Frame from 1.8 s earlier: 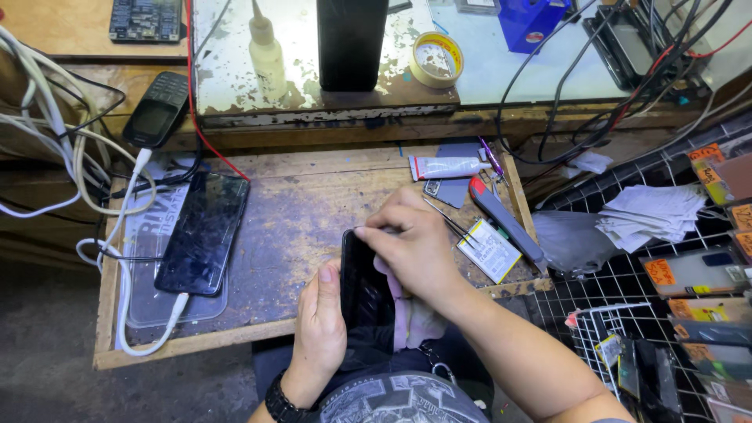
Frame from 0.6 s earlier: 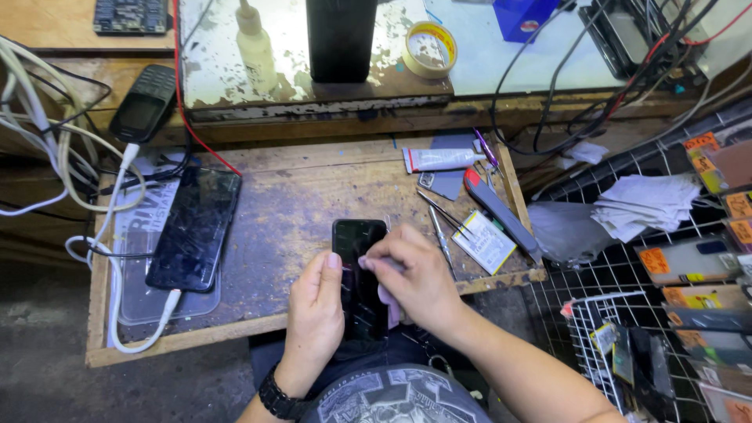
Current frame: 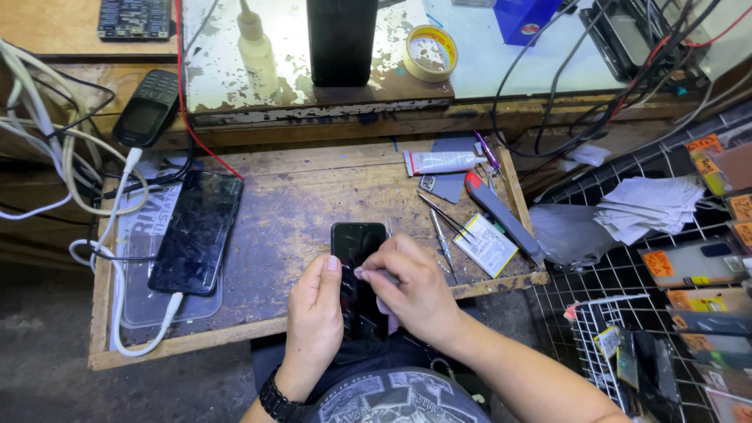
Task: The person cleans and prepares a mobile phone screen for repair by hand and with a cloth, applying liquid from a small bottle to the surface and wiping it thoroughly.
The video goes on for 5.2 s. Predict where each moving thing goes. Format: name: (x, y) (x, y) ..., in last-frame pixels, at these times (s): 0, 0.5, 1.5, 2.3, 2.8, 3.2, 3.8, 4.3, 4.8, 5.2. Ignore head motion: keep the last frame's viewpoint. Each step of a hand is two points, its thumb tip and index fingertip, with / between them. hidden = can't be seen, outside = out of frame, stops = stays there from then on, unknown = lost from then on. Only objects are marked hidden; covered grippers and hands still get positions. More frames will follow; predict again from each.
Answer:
black smartphone: (357, 283) (360, 281) (360, 286) (338, 280) (348, 277) (363, 284) (363, 286) (365, 289) (364, 290) (362, 278)
pink cleaning cloth: (388, 310) (387, 313) (360, 293) (469, 300) (543, 309) (479, 310) (476, 307) (475, 309) (470, 309) (411, 317)
left hand: (335, 260)/(353, 271) (334, 258)/(349, 275) (333, 257)/(345, 274) (336, 263)/(339, 247) (348, 263)/(354, 246) (359, 275)/(368, 248) (361, 280)/(370, 254) (358, 278)/(367, 253) (359, 279)/(367, 254) (351, 268)/(359, 243)
right hand: (368, 281)/(368, 278) (369, 286)/(370, 280) (364, 292)/(368, 283) (499, 271)/(496, 263) (622, 281)/(601, 290) (410, 295)/(399, 264) (411, 285)/(394, 251) (396, 282)/(388, 261) (396, 276)/(384, 255) (423, 319)/(408, 305)

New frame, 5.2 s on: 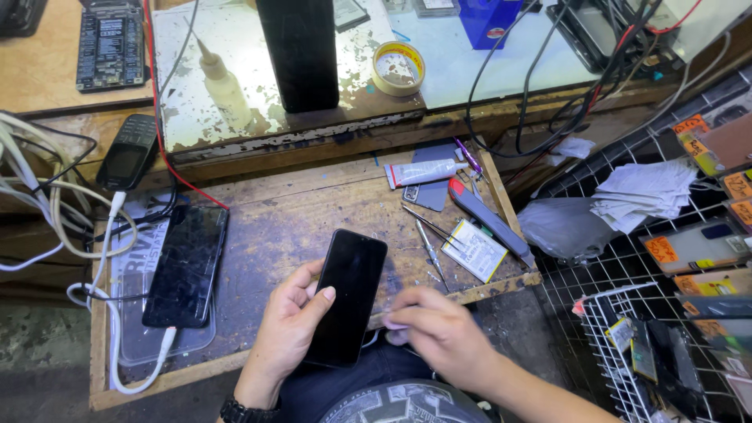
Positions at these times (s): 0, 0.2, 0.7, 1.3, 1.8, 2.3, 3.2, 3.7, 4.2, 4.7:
black smartphone: (345, 297) (344, 292) (343, 296) (351, 278) (351, 290) (361, 291) (397, 321) (399, 334) (401, 348) (401, 357)
pink cleaning cloth: (397, 333) (444, 340) (568, 346) (675, 352) stops
left hand: (333, 289)/(340, 263) (330, 287)/(337, 258) (332, 287)/(337, 260) (332, 282)/(334, 249) (311, 284)/(330, 255) (329, 293)/(339, 267) (388, 323)/(399, 293) (392, 337)/(404, 309) (397, 350)/(412, 320) (393, 345)/(401, 317)
right hand: (408, 333)/(391, 321) (474, 338)/(461, 333) (645, 322)/(655, 302) (461, 392)/(455, 352) (472, 389)/(477, 390) (474, 361)/(465, 341) (426, 310)/(427, 269) (437, 317)/(432, 294) (430, 333)/(437, 320) (431, 339)/(430, 320)

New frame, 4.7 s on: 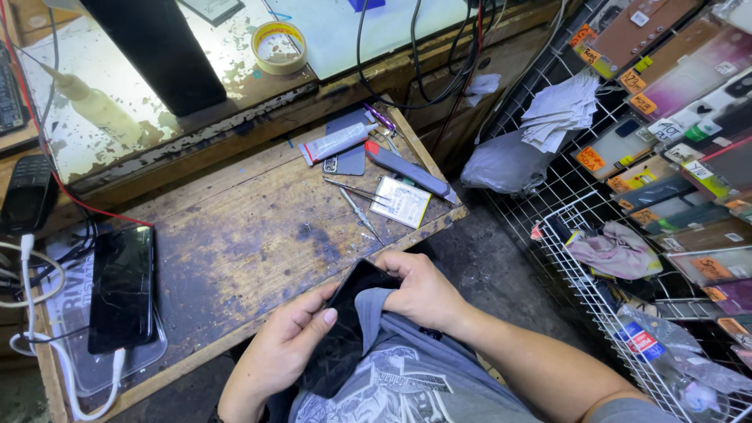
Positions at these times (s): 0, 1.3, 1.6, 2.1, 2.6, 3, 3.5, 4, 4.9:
black smartphone: (343, 322) (342, 324) (339, 321) (336, 309) (340, 320) (344, 313) (350, 309) (348, 295) (338, 323)
left hand: (331, 312)/(338, 285) (329, 320)/(341, 292) (323, 314)/(333, 286) (326, 306)/(333, 279) (327, 314)/(335, 284) (331, 311)/(335, 280) (336, 305)/(340, 277) (327, 294)/(333, 267) (329, 311)/(342, 287)
right hand: (363, 297)/(364, 281) (367, 292)/(376, 236) (365, 305)/(371, 249) (355, 312)/(365, 246) (358, 290)/(367, 244) (361, 292)/(368, 249) (363, 282)/(380, 236) (349, 309)/(358, 259) (351, 317)/(355, 282)

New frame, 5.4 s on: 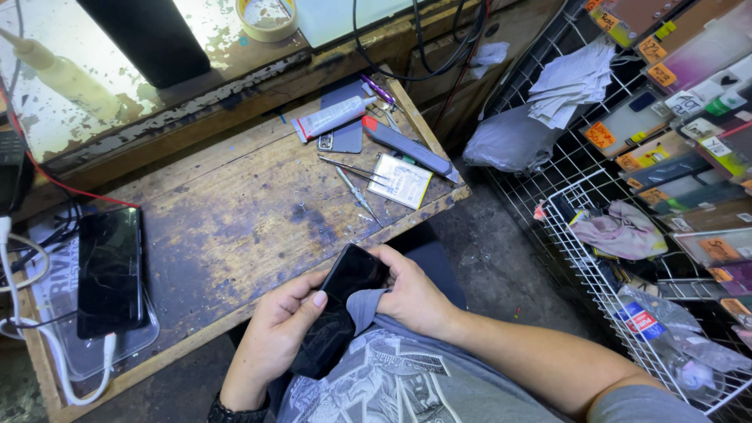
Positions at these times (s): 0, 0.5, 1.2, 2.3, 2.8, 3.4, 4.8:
right hand: (357, 298)/(357, 260) (360, 288)/(368, 239) (337, 284)/(381, 190) (338, 305)/(382, 204) (341, 300)/(376, 199) (348, 297)/(375, 208) (348, 301)/(360, 212)

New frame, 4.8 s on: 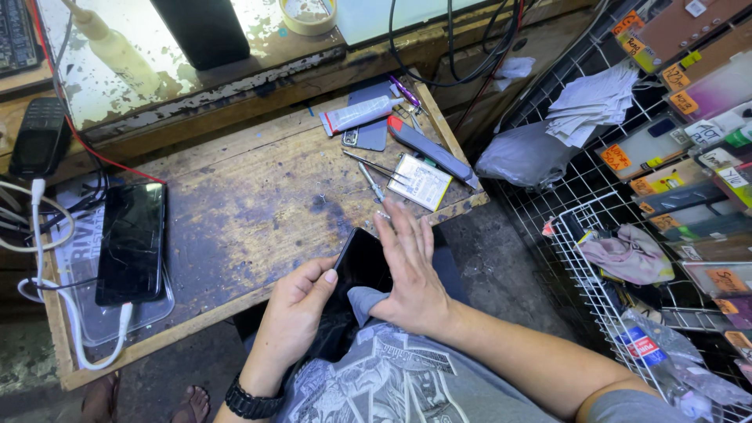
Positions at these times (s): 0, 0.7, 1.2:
black smartphone: (345, 294) (344, 292) (272, 219)
left hand: (334, 272)/(345, 263) (328, 272)/(341, 260) (235, 224)/(244, 199)
right hand: (362, 293)/(384, 206) (357, 293)/(382, 208) (384, 274)/(388, 227)

